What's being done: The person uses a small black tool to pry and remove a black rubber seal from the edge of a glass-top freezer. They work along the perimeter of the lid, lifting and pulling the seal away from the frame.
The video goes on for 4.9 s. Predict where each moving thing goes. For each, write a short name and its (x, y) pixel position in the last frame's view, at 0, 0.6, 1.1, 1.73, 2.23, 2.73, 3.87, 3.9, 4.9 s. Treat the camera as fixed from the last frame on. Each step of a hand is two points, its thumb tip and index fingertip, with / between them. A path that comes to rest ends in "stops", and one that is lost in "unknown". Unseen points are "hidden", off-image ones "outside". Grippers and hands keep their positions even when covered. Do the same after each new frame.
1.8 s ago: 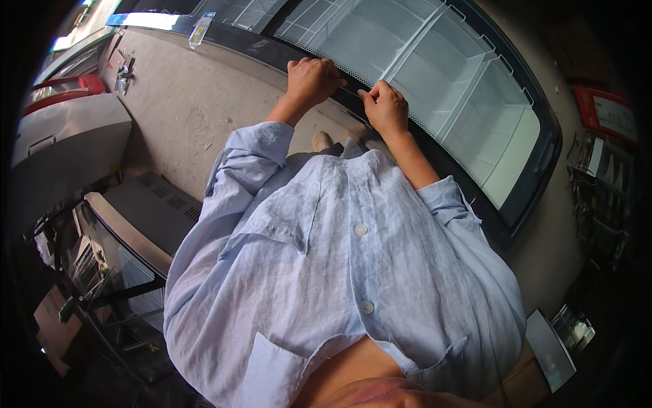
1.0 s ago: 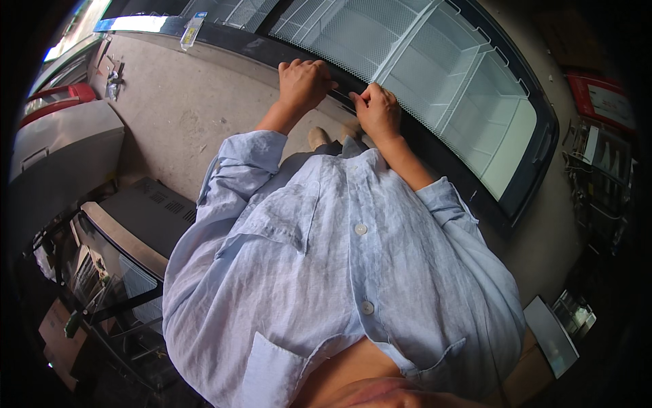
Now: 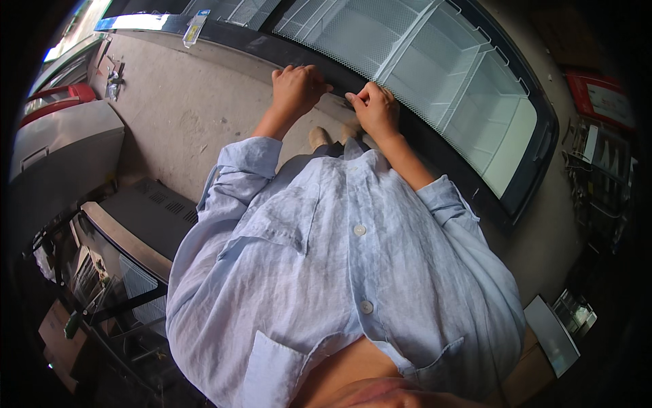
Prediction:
flat black scraper blade: (339, 96) (341, 86) (400, 71) (471, 93) (462, 117) (441, 125) (367, 91) (367, 90) (371, 94)
left hand: (328, 88)/(318, 84) (332, 89)/(344, 96) (314, 98)/(324, 105) (246, 137)/(241, 150) (274, 170)/(283, 166) (304, 162)/(295, 167) (361, 96)/(348, 104) (361, 96)/(349, 105) (365, 100)/(350, 111)
right hand: (348, 97)/(364, 99) (354, 91)/(354, 102) (408, 86)/(405, 94) (475, 111)/(470, 115) (469, 133)/(463, 136) (450, 139)/(450, 141) (373, 82)/(376, 77) (372, 82)/(376, 77) (378, 87)/(385, 80)

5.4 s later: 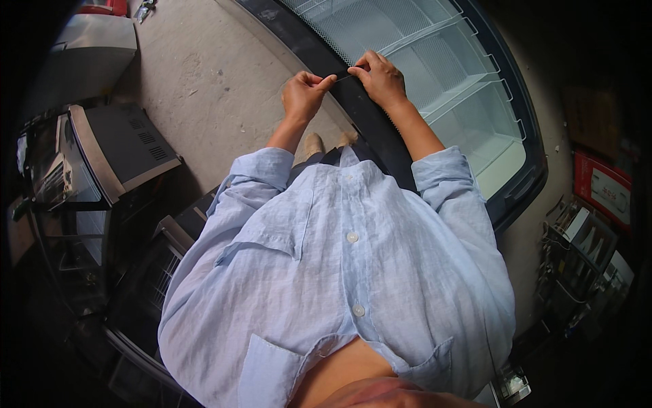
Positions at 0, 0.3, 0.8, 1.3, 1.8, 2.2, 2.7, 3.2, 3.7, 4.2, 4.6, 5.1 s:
flat black scraper blade: (342, 75) (348, 81) (353, 89) (356, 93) (367, 108) (369, 91) (329, 75) (256, 68) (325, 84) (326, 72) (325, 75) (328, 79)
left hand: (334, 77)/(317, 85) (339, 83)/(323, 92) (344, 91)/(326, 100) (347, 96)/(329, 104) (358, 110)/(339, 116) (352, 96)/(348, 97) (313, 91)/(313, 95) (248, 86)/(250, 90) (316, 86)/(309, 89) (318, 74)/(310, 79) (316, 78)/(308, 82) (321, 79)/(313, 84)
right hand: (350, 69)/(362, 65) (356, 75)/(368, 71) (362, 82)/(375, 80) (365, 87)/(378, 85) (375, 103)/(388, 101) (384, 83)/(382, 90) (324, 93)/(319, 97) (288, 133)/(297, 96) (332, 77)/(344, 77) (331, 71)/(348, 66) (328, 72)/(345, 67) (334, 76)/(350, 72)

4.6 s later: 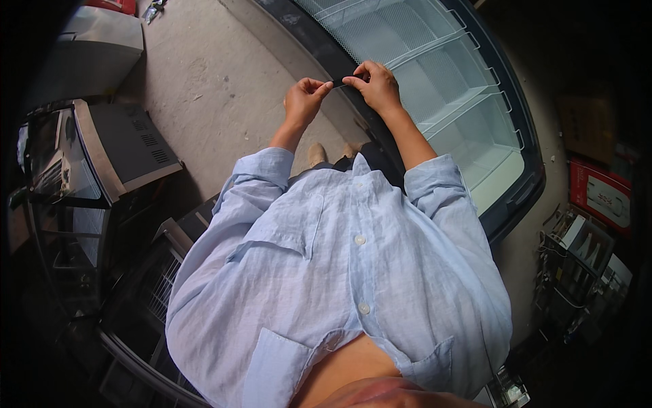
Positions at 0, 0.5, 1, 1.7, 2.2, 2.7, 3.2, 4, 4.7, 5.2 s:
flat black scraper blade: (339, 83) (343, 87) (345, 84) (348, 91) (349, 88) (350, 92) (351, 89) (351, 95) stops
left hand: (331, 85)/(321, 89) (336, 86)/(327, 91) (337, 84)/(328, 89) (342, 91)/(332, 95) (342, 88)/(331, 92) (343, 92)/(333, 96) (344, 87)/(335, 91) (344, 94)/(335, 97) stops
right hand: (344, 80)/(359, 75) (349, 84)/(364, 81) (350, 81)/(365, 79) (354, 86)/(369, 84) (355, 86)/(370, 85) (356, 88)/(372, 87) (358, 88)/(374, 86) (358, 92)/(374, 89) stops

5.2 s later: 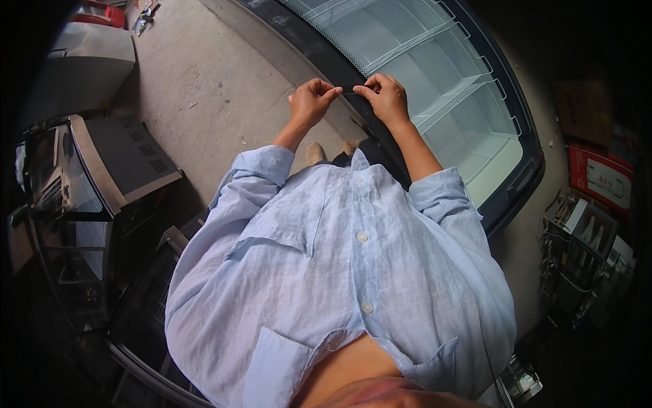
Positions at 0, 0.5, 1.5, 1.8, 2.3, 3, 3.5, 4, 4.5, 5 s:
flat black scraper blade: (347, 91) (349, 90) (349, 89) (348, 90) (350, 96) (341, 92) (380, 73) (371, 74) (352, 85) (336, 80)
left hand: (341, 90)/(331, 93) (342, 88)/(330, 90) (342, 88)/(331, 91) (340, 88)/(331, 92) (342, 97)/(332, 101) (335, 96)/(334, 100) (282, 99)/(286, 107) (252, 100)/(249, 94) (293, 94)/(280, 83) (328, 77)/(321, 79)
right hand: (355, 88)/(370, 87) (356, 88)/(371, 86) (356, 88)/(371, 88) (356, 88)/(370, 87) (358, 93)/(373, 92) (352, 94)/(357, 98) (392, 79)/(392, 88) (385, 79)/(386, 87) (367, 86)/(372, 91) (343, 76)/(359, 75)

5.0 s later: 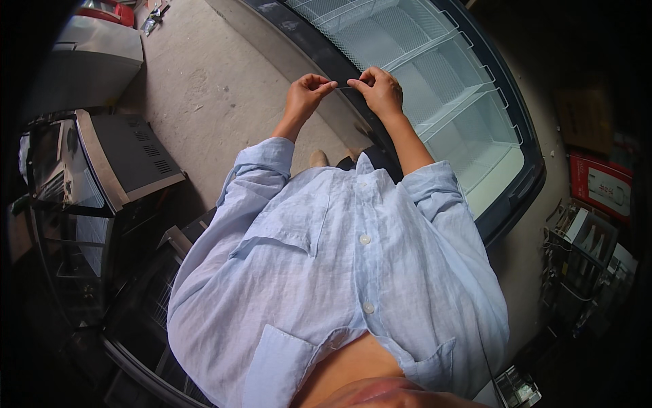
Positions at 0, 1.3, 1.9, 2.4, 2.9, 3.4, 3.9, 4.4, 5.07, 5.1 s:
flat black scraper blade: (342, 86) (346, 90) (349, 92) (350, 92) (352, 98) (355, 100) (359, 90) stops
left hand: (334, 83)/(327, 84) (339, 88)/(327, 91) (341, 91)/(330, 93) (343, 89)/(332, 93) (344, 97)/(333, 100) (345, 100)/(335, 103) (350, 90)/(338, 95) (353, 85)/(338, 89) (355, 90)/(338, 93) (355, 92)/(339, 95)
right hand: (349, 82)/(364, 82) (353, 87)/(370, 86) (356, 90)/(374, 90) (357, 90)/(374, 90) (359, 96)/(376, 95) (361, 99)/(378, 99) (365, 88)/(380, 88) (366, 84)/(381, 83) (368, 86)/(384, 86) (368, 88)/(385, 88)

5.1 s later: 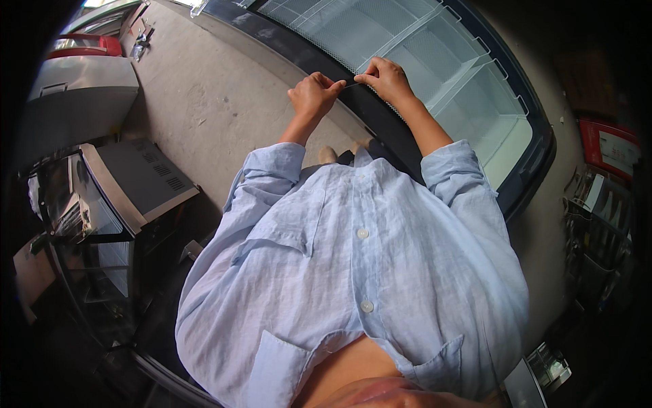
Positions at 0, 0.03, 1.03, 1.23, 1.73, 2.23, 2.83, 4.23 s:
flat black scraper blade: (350, 82) (352, 85) (365, 99) (360, 90) (361, 92) (361, 90) (363, 96) (363, 103)
left hand: (344, 85)/(329, 91) (345, 87)/(329, 92) (358, 100)/(341, 103) (354, 92)/(336, 96) (354, 91)/(337, 94) (353, 91)/(339, 93) (356, 96)/(342, 99) (357, 105)/(341, 110)
right hand: (357, 79)/(373, 76) (357, 81)/(375, 78) (371, 95)/(388, 92) (366, 86)/(384, 85) (367, 89)/(384, 88) (367, 86)/(383, 85) (370, 91)/(387, 91) (370, 99)/(387, 97)

